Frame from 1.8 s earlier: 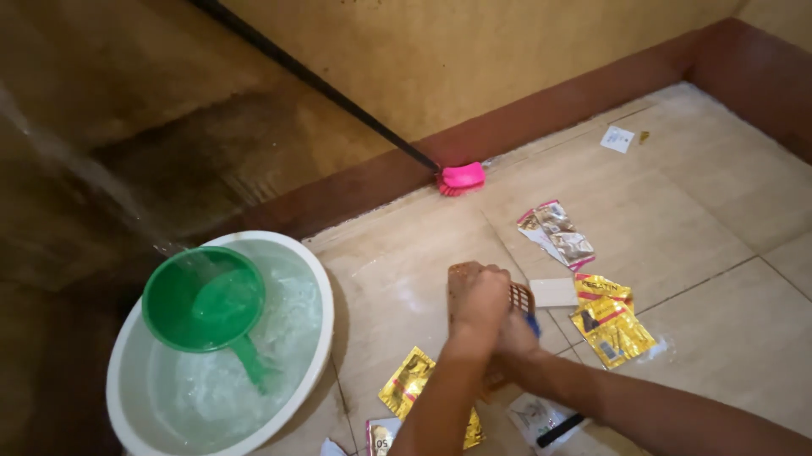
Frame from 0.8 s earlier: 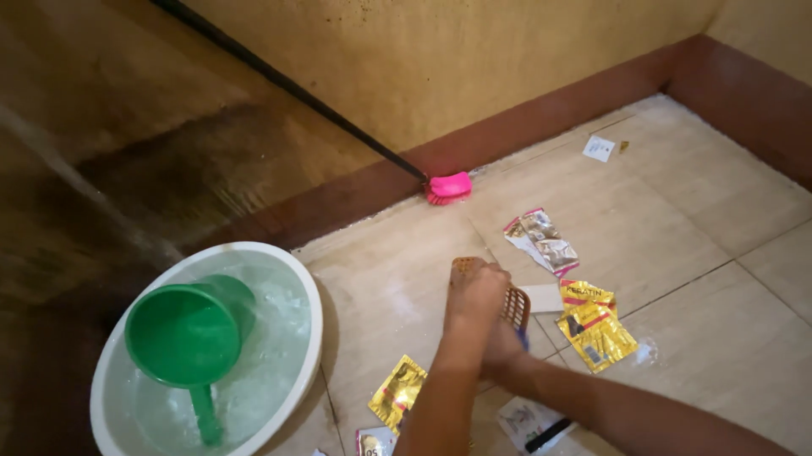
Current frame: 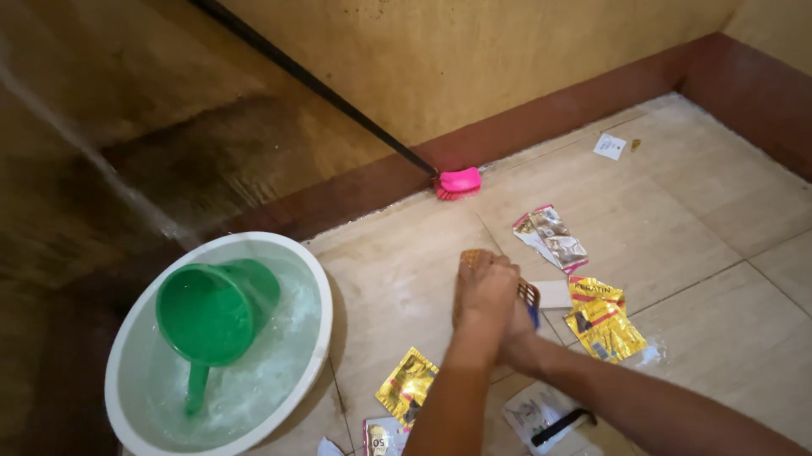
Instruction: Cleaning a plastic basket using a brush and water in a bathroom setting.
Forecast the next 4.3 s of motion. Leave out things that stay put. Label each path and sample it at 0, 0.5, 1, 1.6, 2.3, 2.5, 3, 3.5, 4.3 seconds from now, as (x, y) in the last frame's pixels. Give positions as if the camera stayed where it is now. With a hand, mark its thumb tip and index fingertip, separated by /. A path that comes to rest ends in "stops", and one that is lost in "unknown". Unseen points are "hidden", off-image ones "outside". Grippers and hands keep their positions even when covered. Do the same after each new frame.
orange plastic basket with hook: (500, 294) (492, 295) (457, 328) (437, 299) (446, 281) (479, 289) (474, 287) (483, 292) (481, 286)
blue scrub brush: (533, 317) (524, 336) (561, 296) (501, 283) (466, 310) (469, 320) (476, 344) (474, 329) (492, 341)
left hand: (503, 282)/(509, 276) (487, 276)/(495, 269) (419, 284)/(413, 257) (412, 310)/(381, 329) (433, 310)/(425, 283) (451, 315)/(456, 286) (442, 323)/(454, 283) (447, 323)/(460, 285) (459, 320)/(457, 284)
right hand: (471, 344)/(465, 317) (470, 344)/(470, 331) (551, 299)/(567, 281) (482, 284)/(492, 267) (459, 330)/(459, 299) (451, 319)/(446, 304) (457, 353)/(453, 327) (458, 330)/(458, 307) (475, 348)/(476, 326)

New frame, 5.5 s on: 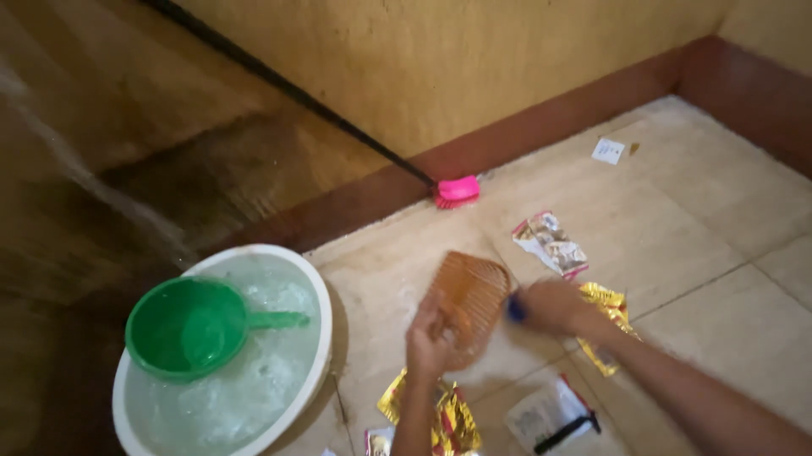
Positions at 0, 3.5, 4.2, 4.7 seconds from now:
blue scrub brush: (523, 309) (514, 302) (568, 299) (539, 259)
left hand: (445, 323)/(442, 296) outside (532, 323)/(507, 298) (458, 343)/(446, 304)
right hand: (521, 319)/(536, 313) (507, 313)/(509, 302) (564, 298)/(579, 282) (524, 267)/(526, 241)

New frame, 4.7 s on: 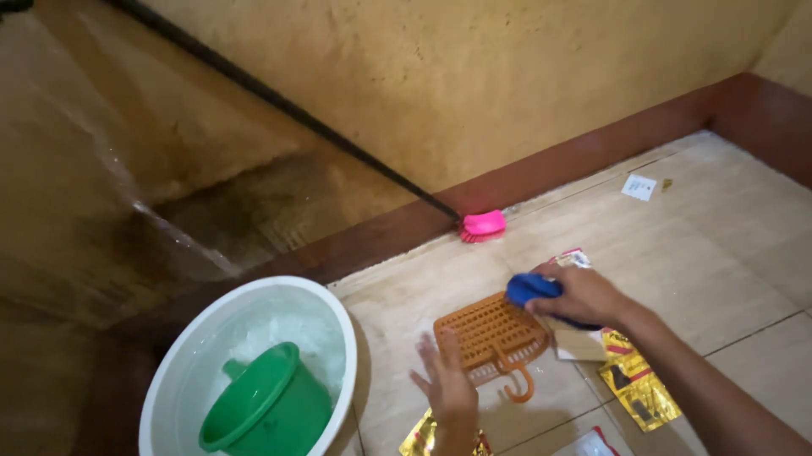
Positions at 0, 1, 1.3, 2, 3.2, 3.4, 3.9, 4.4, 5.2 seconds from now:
orange plastic basket with hook: (491, 336) (489, 336) (487, 339) (481, 336) (483, 345) (483, 345) (481, 347) (463, 232) (482, 231)
blue scrub brush: (548, 298) (475, 319) (486, 336) (503, 319) (524, 338) (523, 338) (494, 336) (501, 230) (525, 166)
left hand: (463, 381)/(451, 339) (476, 367)/(474, 372) (476, 365)/(472, 373) (477, 365)/(472, 371) (371, 368)/(349, 350) (366, 369)/(349, 355) (468, 324)/(473, 325) (443, 195)/(481, 203) (434, 189)/(459, 180)
right hand: (532, 306)/(535, 277) (467, 329)/(475, 305) (474, 348)/(483, 319) (492, 333)/(510, 313) (506, 335)/(523, 318) (505, 334)/(521, 314) (478, 336)/(493, 310) (490, 220)/(512, 190) (501, 161)/(531, 130)

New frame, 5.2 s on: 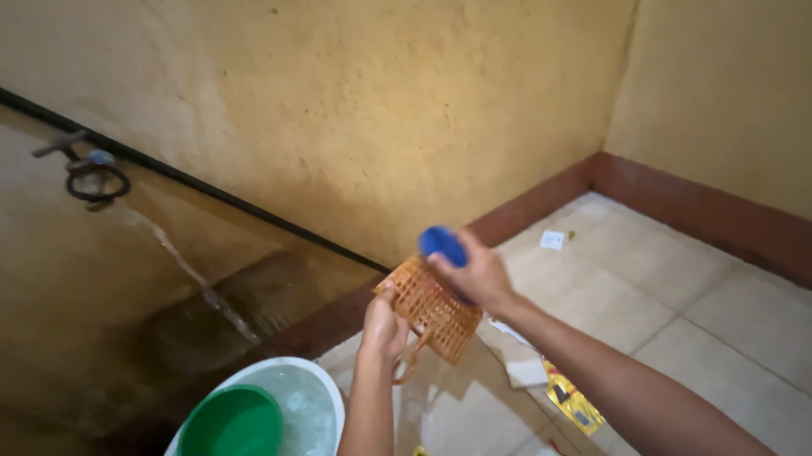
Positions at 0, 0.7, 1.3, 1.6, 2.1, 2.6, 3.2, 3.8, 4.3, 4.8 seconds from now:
orange plastic basket with hook: (429, 308) (389, 286) (372, 306) (388, 286) (378, 287) (367, 306) (368, 319) (384, 311) (382, 312) (400, 268)
blue scrub brush: (448, 257) (413, 255) (405, 285) (409, 269) (451, 250) (416, 276) (395, 303) (426, 283) (482, 293) (455, 279)
left hand: (389, 282)/(407, 273) (383, 268)/(395, 253) (346, 292)/(359, 276) (367, 289)/(373, 273) (313, 301)/(333, 291) (312, 307)/(326, 300) (321, 311)/(333, 307) (336, 320)/(348, 312) (329, 299)/(344, 296) (391, 336)/(401, 328)
right hand: (431, 256)/(447, 232) (398, 251)/(417, 221) (390, 290)/(404, 257) (390, 271)/(406, 242) (436, 233)/(448, 221) (399, 270)/(411, 246) (382, 296)/(397, 269) (406, 284)/(421, 259) (467, 270)/(475, 272) (447, 246)/(442, 269)

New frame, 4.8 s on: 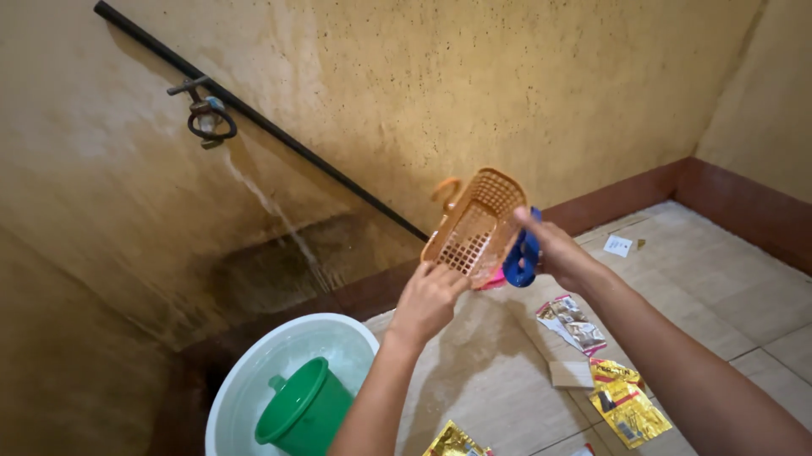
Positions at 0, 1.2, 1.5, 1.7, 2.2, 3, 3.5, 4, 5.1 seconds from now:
orange plastic basket with hook: (473, 228) (467, 231) (437, 241) (448, 237) (441, 246) (463, 286) (475, 304) (455, 300) (448, 297)
blue scrub brush: (524, 251) (504, 266) (512, 242) (474, 272) (499, 247) (511, 260) (496, 267) (539, 250) (519, 309)
left hand: (453, 292)/(464, 286) (448, 265)/(417, 254) (430, 269)/(438, 264) (432, 268)/(421, 266) (420, 288)/(433, 285) (415, 298)/(418, 306) (427, 306)/(431, 311) (411, 296)/(412, 304) (432, 320)/(439, 324)
right hand: (522, 217)/(512, 240) (501, 236)/(501, 236) (497, 231)/(518, 225) (459, 266)/(482, 251) (482, 258)/(500, 241) (507, 278)/(513, 259) (494, 284)/(498, 259) (524, 273)/(534, 249) (497, 306)/(501, 306)

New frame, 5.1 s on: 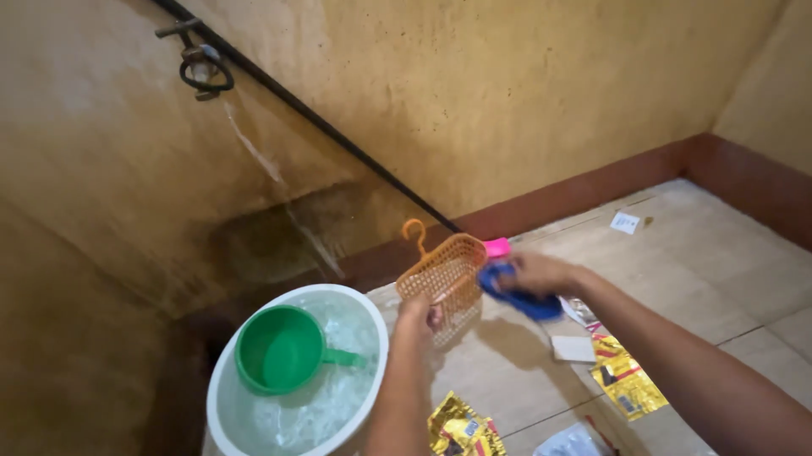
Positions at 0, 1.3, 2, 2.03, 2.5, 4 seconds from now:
orange plastic basket with hook: (444, 279) (434, 335) (434, 335) (434, 335) (446, 343) (471, 316)
blue scrub brush: (520, 291) (515, 372) stops
green water dipper: (280, 350) (282, 405) (334, 346) (347, 339) (491, 238) (562, 172)
left hand: (426, 300)/(432, 304) (330, 423)/(329, 431) (339, 424)/(336, 426) (350, 416)/(346, 414) (485, 371)/(478, 352) (454, 288)/(447, 302)
right hand: (496, 288)/(499, 287) (317, 422)/(328, 393) (365, 334)/(367, 316) (377, 326)/(379, 307) (507, 252)/(533, 232) (592, 204)/(615, 194)

